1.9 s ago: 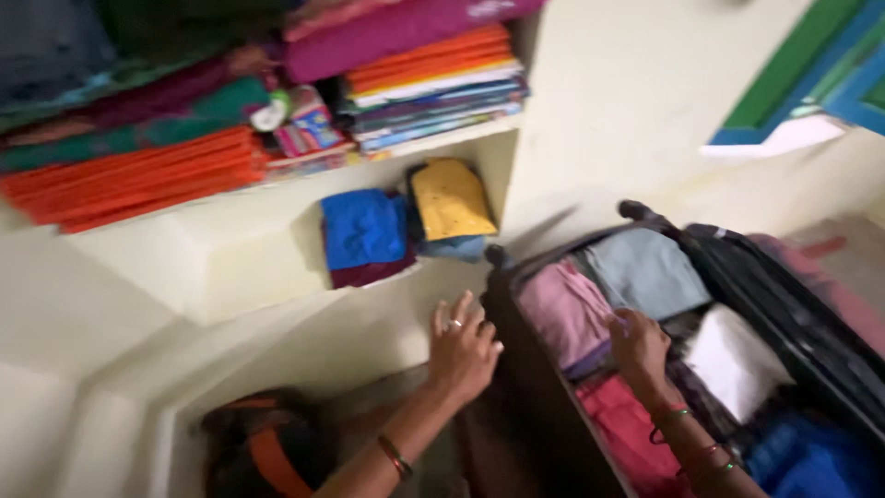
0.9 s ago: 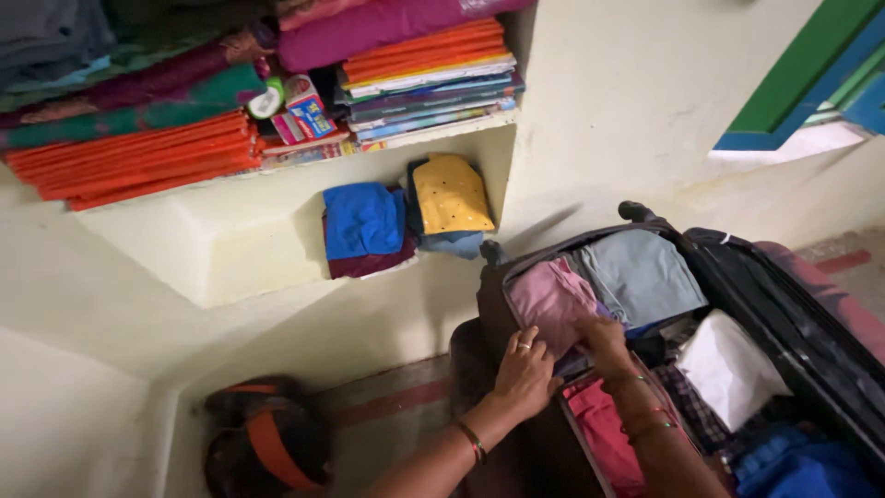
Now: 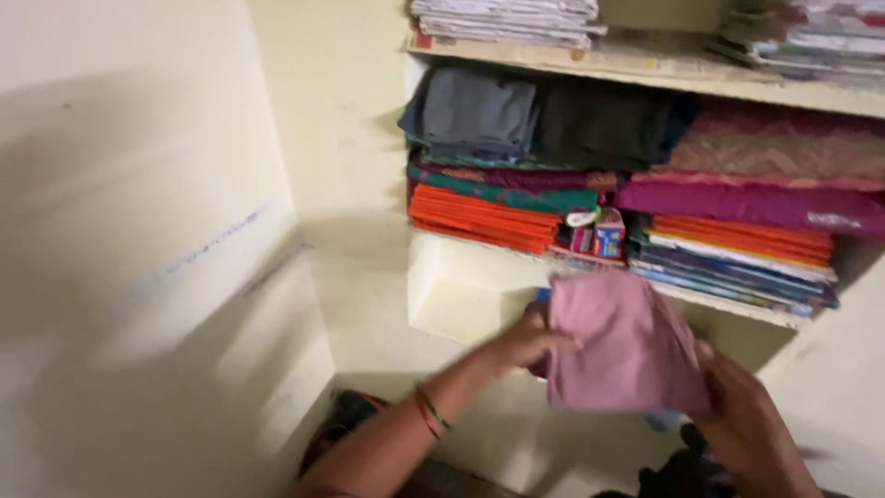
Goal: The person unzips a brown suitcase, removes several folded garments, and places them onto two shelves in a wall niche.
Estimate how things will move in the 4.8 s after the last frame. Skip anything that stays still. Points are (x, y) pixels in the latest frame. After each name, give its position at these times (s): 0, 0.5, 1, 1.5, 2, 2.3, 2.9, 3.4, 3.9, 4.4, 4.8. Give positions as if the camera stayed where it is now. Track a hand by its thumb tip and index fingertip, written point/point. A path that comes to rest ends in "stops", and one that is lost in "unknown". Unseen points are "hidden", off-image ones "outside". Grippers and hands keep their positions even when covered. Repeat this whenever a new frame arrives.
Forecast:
pink folded garment: (619, 346) (507, 98) (488, 111) (474, 113) stops
purple garment with teal trim: hidden hidden hidden hidden outside outside outside outside (693, 292) (619, 116) (607, 107)
left hand: (578, 344)/(585, 306) (452, 97)/(442, 65) (492, 116)/(471, 78) (497, 196)/(482, 164) (624, 415)/(624, 386) outside outside outside (588, 271)/(593, 250) (581, 138)/(557, 98) (614, 135)/(576, 101)
right hand: (703, 349)/(670, 339) (527, 124)/(526, 91) (502, 112)/(520, 109) (525, 270)/(539, 252) outside outside outside outside (737, 308)/(746, 295) (608, 139)/(634, 105) (600, 132)/(630, 128)

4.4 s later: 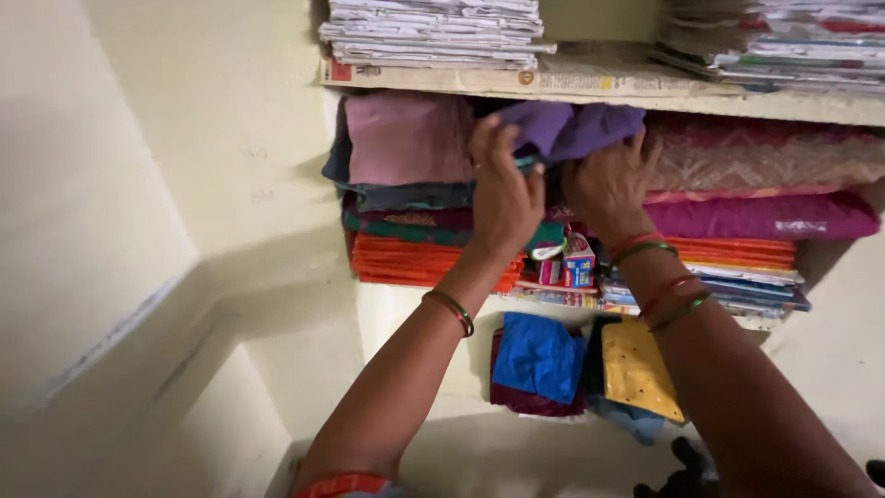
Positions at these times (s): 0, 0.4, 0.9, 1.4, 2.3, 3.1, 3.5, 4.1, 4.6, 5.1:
pink folded garment: (408, 138) (408, 138) (408, 138) (413, 127) hidden (372, 105) stops
purple garment with teal trim: (570, 130) (550, 116) (532, 122) (521, 132) (544, 130) stops
left hand: (539, 162)/(508, 123) (568, 150)/(521, 116) (565, 171)/(529, 142) (427, 190)/(407, 134) outside outside outside outside outside outside/(866, 495)
right hand: (561, 154)/(582, 116) (548, 143)/(575, 135) (552, 135)/(573, 104) (531, 139)/(564, 113) outside outside outside outside outside outside

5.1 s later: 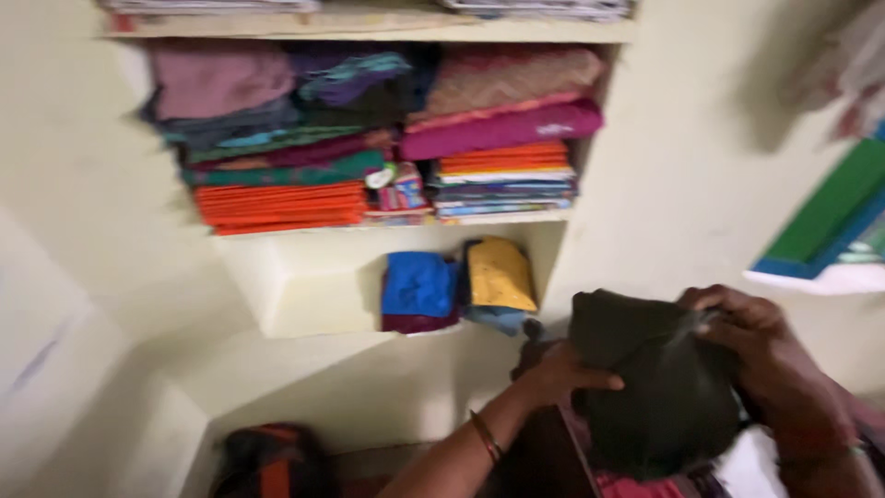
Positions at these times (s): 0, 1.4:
olive green folded garment: (653, 385) (211, 53)
left hand: (619, 387)/(619, 333) (217, 113)/(206, 82)
right hand: (698, 329)/(687, 314) (231, 110)/(239, 86)

